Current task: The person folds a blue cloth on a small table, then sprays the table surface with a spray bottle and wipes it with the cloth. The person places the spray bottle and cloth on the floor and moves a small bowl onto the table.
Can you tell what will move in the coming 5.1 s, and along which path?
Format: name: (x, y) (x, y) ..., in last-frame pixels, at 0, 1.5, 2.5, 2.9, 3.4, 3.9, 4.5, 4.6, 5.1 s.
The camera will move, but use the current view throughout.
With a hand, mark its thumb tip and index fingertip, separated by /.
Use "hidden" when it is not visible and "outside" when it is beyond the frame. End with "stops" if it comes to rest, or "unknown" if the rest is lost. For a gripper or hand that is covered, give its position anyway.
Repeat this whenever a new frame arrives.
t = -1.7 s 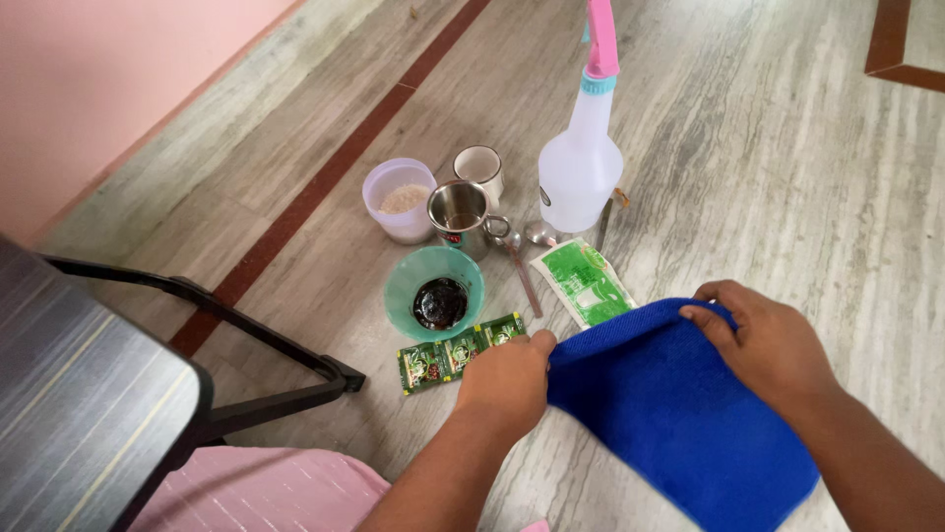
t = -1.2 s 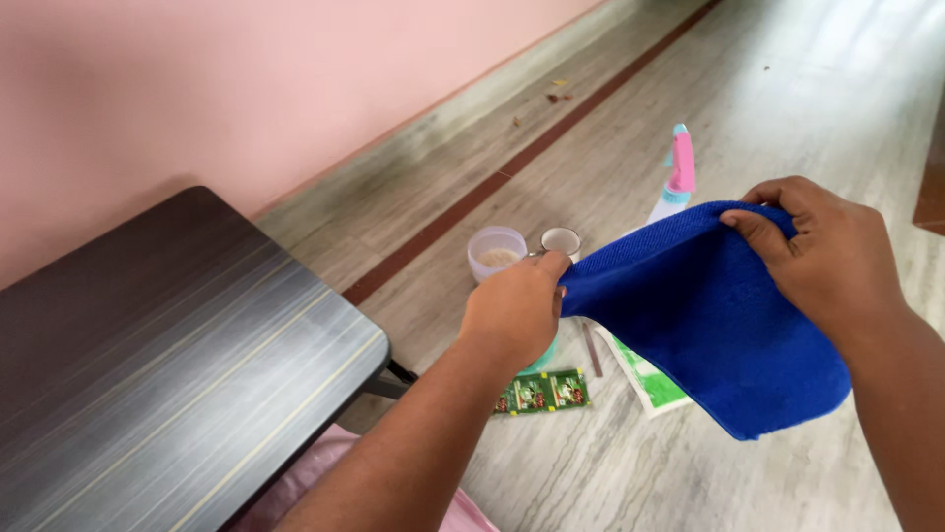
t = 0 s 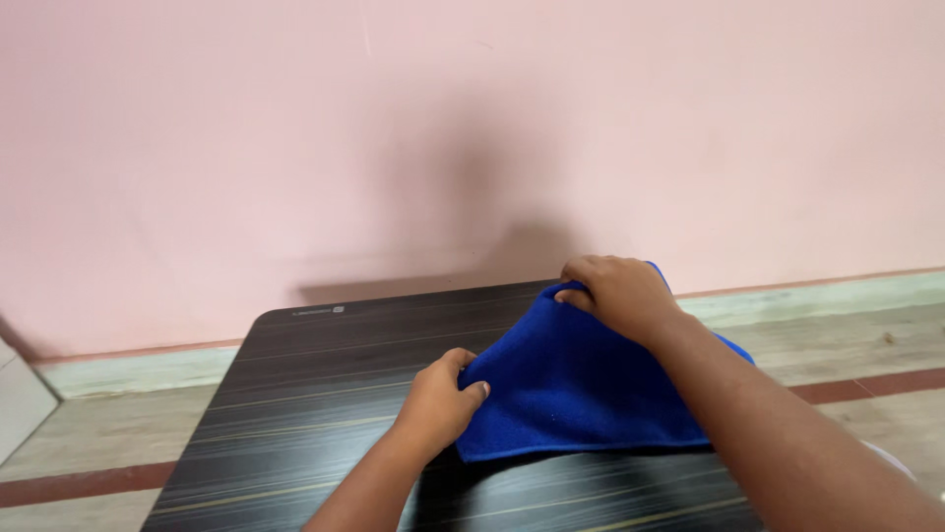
blue cloth: (591, 380) (465, 359) (473, 383) (466, 388) (462, 376) (464, 379) (465, 384) (466, 385) (446, 383)
left hand: (485, 385)/(475, 364) (322, 361)/(327, 353) (328, 309)/(339, 309) (345, 327)/(337, 323) (337, 325)/(334, 322) (326, 309)/(336, 327) (338, 356)/(327, 351) (338, 362)/(326, 355) (404, 354)/(411, 331)
right hand: (560, 297)/(570, 281) (584, 346)/(588, 338) (571, 259)/(565, 269) (545, 304)/(555, 304) (546, 307)/(557, 307) (561, 283)/(561, 306) (559, 339)/(568, 332) (551, 338)/(565, 334) (466, 369)/(464, 329)

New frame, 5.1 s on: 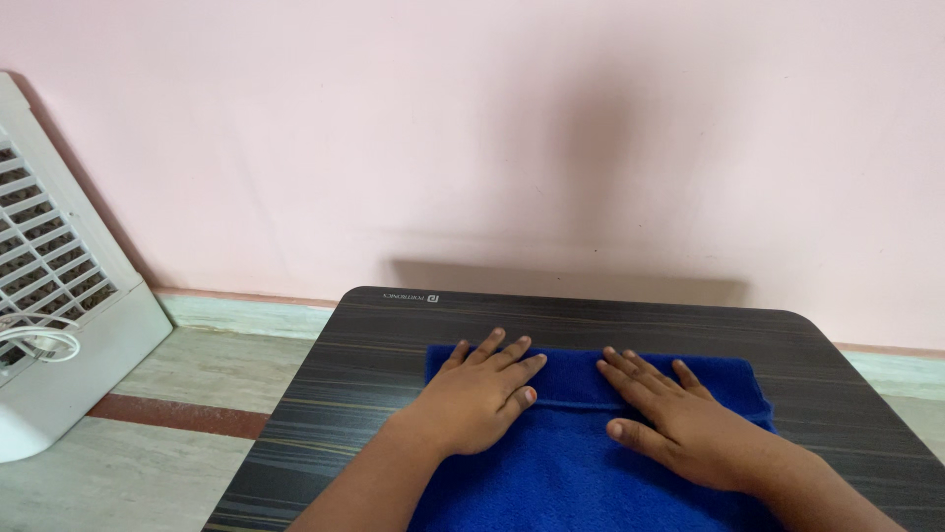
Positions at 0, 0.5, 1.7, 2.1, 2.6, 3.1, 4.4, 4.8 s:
blue cloth: (583, 443) (601, 448) (606, 441) (603, 439) (602, 426) (605, 393) (606, 414) (622, 435)
left hand: (532, 394)/(539, 358) (478, 369)/(475, 339) (441, 335)/(434, 330) (439, 365)/(438, 337) (438, 355)/(438, 337) (442, 313)/(448, 332) (541, 371)/(536, 341) (560, 428)/(543, 373)
right hand: (614, 429)/(607, 364) (714, 390)/(704, 357) (773, 335)/(768, 366) (738, 390)/(736, 365) (742, 374)/(748, 366) (785, 325)/(778, 338) (657, 368)/(648, 345) (588, 461)/(601, 394)

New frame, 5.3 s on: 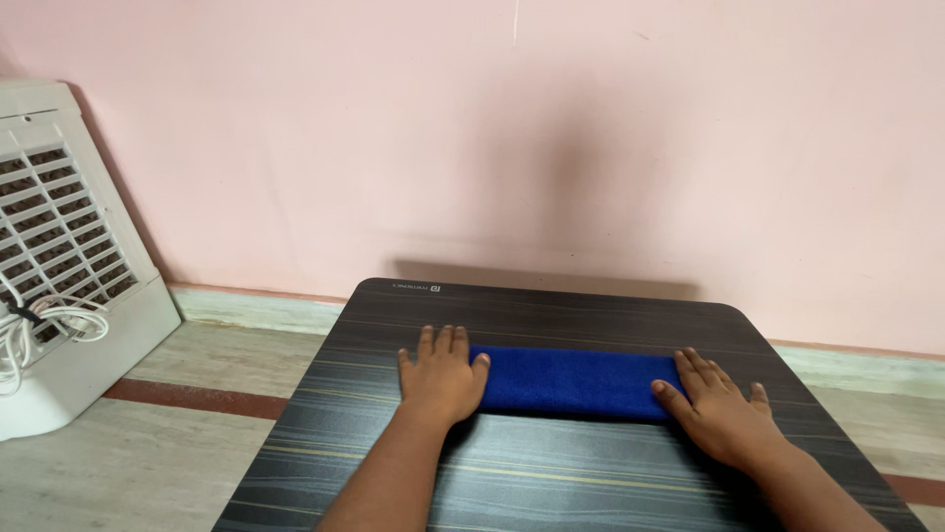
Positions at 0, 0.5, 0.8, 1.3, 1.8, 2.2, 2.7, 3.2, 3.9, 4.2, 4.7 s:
blue cloth: (579, 383) (560, 372) (543, 372) (566, 369) (559, 325) (555, 341) (547, 366) (544, 367) (522, 359) (536, 367) (537, 360)
left hand: (482, 356)/(457, 329) (436, 323)/(425, 321) (426, 319)/(423, 321) (438, 297)/(443, 293) (537, 393)/(496, 297) (495, 368)/(494, 316) (471, 358)/(475, 335) (466, 354)/(475, 336) (469, 351)/(465, 329) (502, 344)/(508, 330) (521, 370)/(517, 327)
right hand: (657, 386)/(683, 353) (552, 388)/(579, 339) (508, 411)/(542, 353) (455, 371)/(493, 294) (536, 294)/(532, 287) (577, 322)/(615, 299) (579, 381)/(579, 345) (582, 383)/(575, 348) (516, 381)/(501, 342) (520, 338)/(516, 325) (571, 344)/(583, 316)

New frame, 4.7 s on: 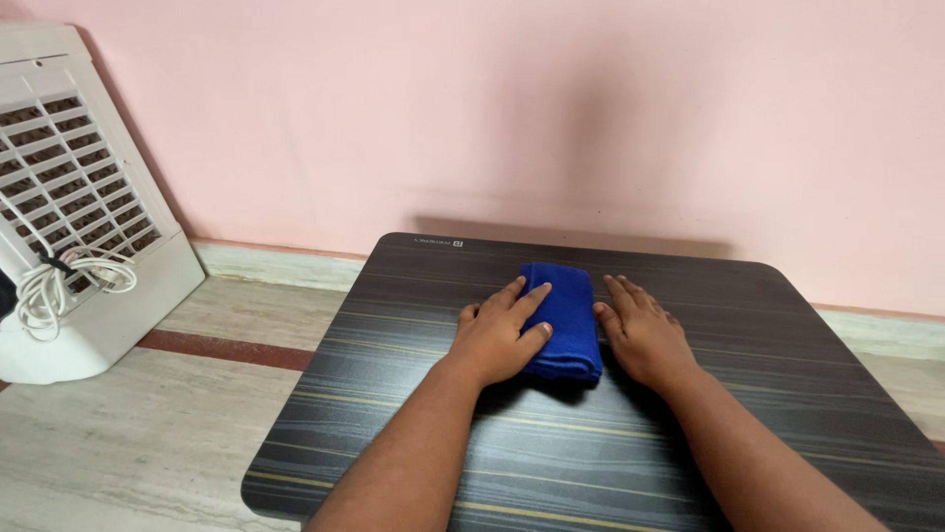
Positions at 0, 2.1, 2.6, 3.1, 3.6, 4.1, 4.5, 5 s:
blue cloth: (561, 322) (624, 320) (630, 324) (631, 320) (631, 320) (631, 320) (625, 325) (791, 383)
white spray bottle with pink head: hidden hidden hidden hidden (612, 289) (501, 303) (500, 306) (536, 296)
left hand: (547, 332)/(542, 287) (668, 337)/(655, 297) (671, 330)/(665, 300) (679, 327)/(658, 288) (648, 291)/(567, 177) (542, 223)/(491, 192) (544, 195)/(417, 133) (607, 254)/(610, 211)

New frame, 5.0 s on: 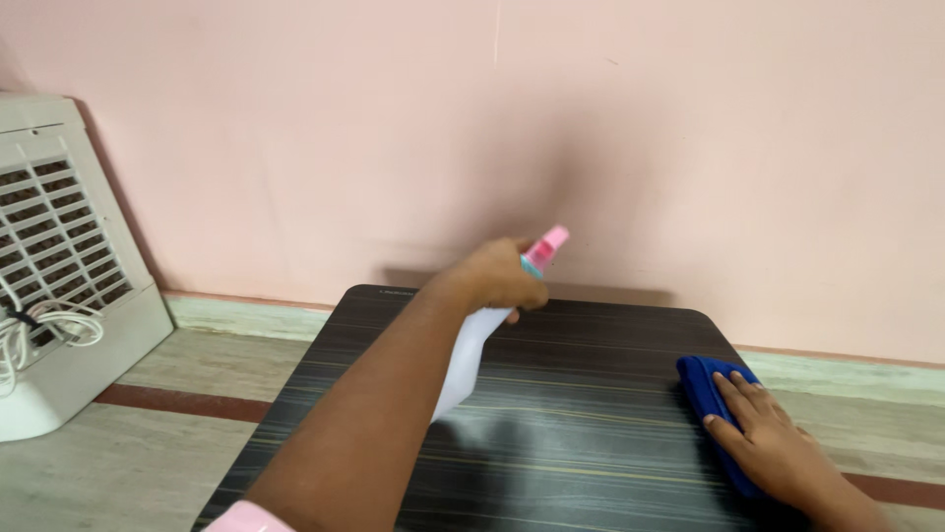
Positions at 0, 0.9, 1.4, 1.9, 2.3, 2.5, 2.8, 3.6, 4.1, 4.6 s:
blue cloth: (728, 418) (725, 417) (710, 400) (708, 396) (711, 390) (709, 386) (707, 384) (725, 404) (733, 415) (733, 419)
white spray bottle with pink head: (472, 337) (437, 346) (324, 373) (255, 389) (191, 416) (143, 450) (87, 501) outside (365, 478) (379, 410)
left hand: (530, 298)/(537, 261) (508, 336)/(518, 313) (423, 356)/(437, 317) (337, 346)/(353, 323) (277, 370)/(298, 340) (242, 405)/(274, 368) (214, 456)/(241, 421) outside/(357, 525) (478, 505)/(528, 457) (479, 407)/(514, 362)
right hand: (708, 421)/(719, 375) (716, 424)/(726, 380) (691, 405)/(705, 360) (691, 402)/(708, 361) (698, 410)/(698, 371) (690, 402)/(690, 365) (689, 392)/(698, 347) (716, 419)/(722, 370) (724, 429)/(731, 382) (726, 433)/(734, 385)

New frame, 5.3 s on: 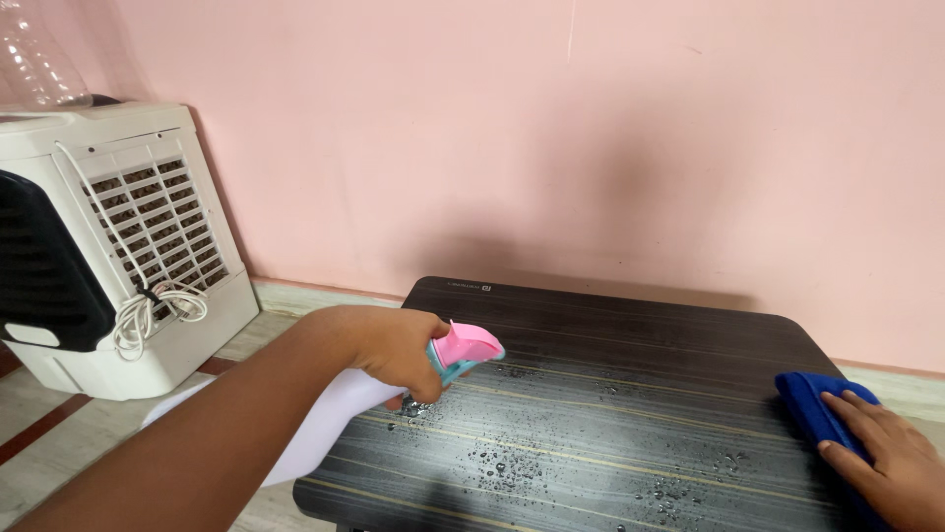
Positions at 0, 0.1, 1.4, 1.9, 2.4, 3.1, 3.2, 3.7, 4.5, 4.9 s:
blue cloth: (830, 429) (831, 427) (685, 426) (530, 428) (694, 469) outside (938, 497) (726, 405) (573, 376) (671, 369)
white spray bottle with pink head: (328, 411) (338, 415) (439, 311) (439, 314) (436, 312) (443, 309) (443, 310) (444, 309) (446, 308) (459, 300)
left hand: (432, 401)/(450, 348) (441, 412)/(456, 365) (452, 234)/(430, 190) (448, 235)/(424, 190) (445, 236)/(419, 191) (452, 233)/(428, 189) (452, 234)/(427, 190) (451, 233)/(427, 191) (455, 231)/(432, 186) (468, 227)/(445, 181)
right hand: (824, 445)/(834, 393) (823, 444)/(834, 392) (657, 437)/(672, 397) (513, 467)/(520, 414) (673, 504)/(683, 446) outside/(902, 518) (891, 525)/(887, 502) (694, 417)/(711, 380) (551, 382)/(560, 346) (650, 372)/(662, 341)

